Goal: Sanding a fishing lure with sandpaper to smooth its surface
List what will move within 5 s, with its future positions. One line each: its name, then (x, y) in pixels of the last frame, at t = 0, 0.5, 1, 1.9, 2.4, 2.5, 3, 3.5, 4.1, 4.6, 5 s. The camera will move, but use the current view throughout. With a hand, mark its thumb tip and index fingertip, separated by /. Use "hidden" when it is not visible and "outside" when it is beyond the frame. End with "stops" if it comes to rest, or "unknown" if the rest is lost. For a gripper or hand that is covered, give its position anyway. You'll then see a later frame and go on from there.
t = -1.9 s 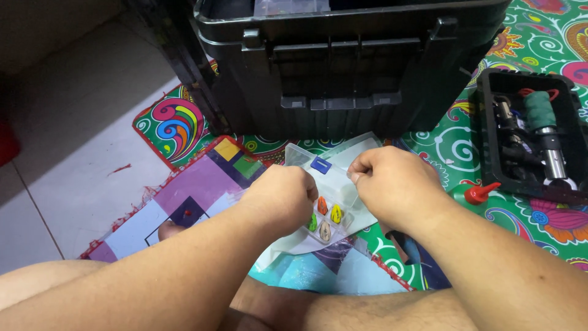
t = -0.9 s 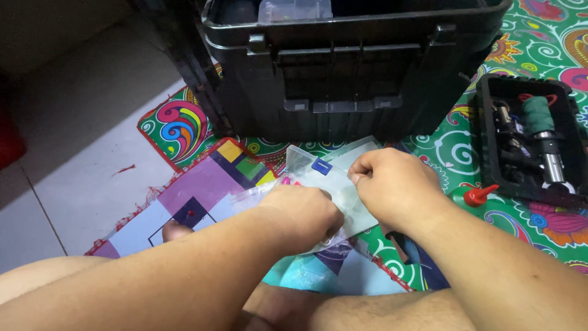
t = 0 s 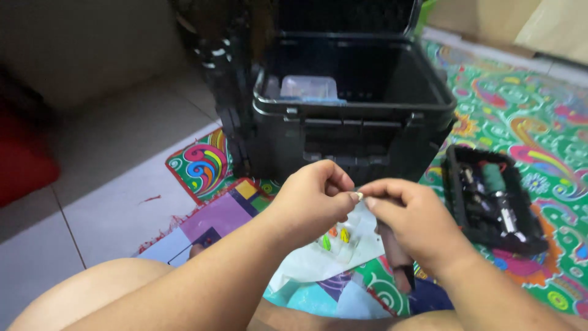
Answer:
small cream fishing lure: (356, 196) (350, 247) (340, 279) (344, 289) (347, 278) (348, 265) (350, 194) (375, 140) (378, 114) (376, 102) (376, 93)
folded maroon sandpaper: (395, 253) hidden hidden hidden hidden hidden (384, 251) (418, 207) (423, 174) (424, 162) (430, 165)
left hand: (353, 199)/(348, 195) (343, 249)/(343, 239) (330, 278)/(335, 268) (334, 288)/(332, 290) (338, 278)/(336, 280) (339, 263)/(336, 266) (345, 195)/(349, 204) (363, 141)/(364, 148) (367, 112)/(376, 122) (364, 101)/(382, 114) (388, 86)/(382, 99)
right hand: (373, 205)/(359, 199) (359, 257)/(351, 252) (349, 286)/(342, 279) (350, 295)/(346, 289) (354, 286)/(349, 279) (360, 277)/(351, 269) (362, 202)/(349, 196) (390, 148)/(376, 149) (401, 114)/(382, 119) (401, 100)/(385, 107) (402, 97)/(381, 110)

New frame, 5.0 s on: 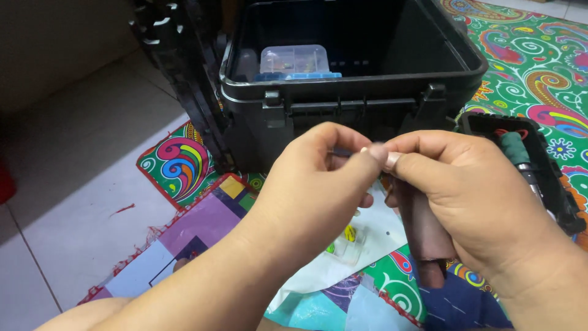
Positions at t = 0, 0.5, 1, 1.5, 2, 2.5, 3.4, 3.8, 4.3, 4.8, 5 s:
small cream fishing lure: (367, 153) (374, 177) (372, 178) (385, 181) (375, 182) (360, 168) (381, 178) (382, 182) (367, 165) (382, 182) (380, 178)
folded maroon sandpaper: (425, 228) (428, 229) (429, 226) (434, 230) (433, 232) (439, 201) (445, 204) (433, 211) (436, 229) (432, 218) (435, 225)
left hand: (380, 154)/(373, 161) (369, 160)/(374, 162) (366, 159)/(371, 165) (379, 159)/(376, 163) (371, 159)/(370, 164) (356, 143)/(360, 149) (370, 157)/(371, 161) (374, 163)/(371, 165) (354, 146)/(353, 147) (375, 156)/(371, 163) (369, 155)/(365, 160)
right hand: (393, 157)/(372, 167) (394, 159)/(375, 173) (396, 161)/(381, 173) (396, 159)/(377, 176) (399, 162)/(376, 169) (419, 151)/(412, 104) (432, 125)/(402, 118) (413, 135)/(382, 135) (404, 155)/(379, 156) (408, 137)/(391, 148) (407, 146)/(391, 152)

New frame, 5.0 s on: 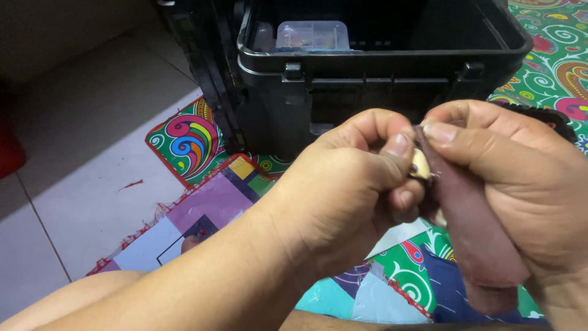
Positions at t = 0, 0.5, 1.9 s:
small cream fishing lure: (420, 165) (413, 144) hidden
folded maroon sandpaper: (473, 219) (489, 205) (471, 221)
left hand: (409, 138)/(405, 144) (403, 124)/(396, 118) (409, 172)/(417, 178)
right hand: (447, 131)/(427, 137) (470, 106)/(450, 148) (439, 137)/(423, 135)

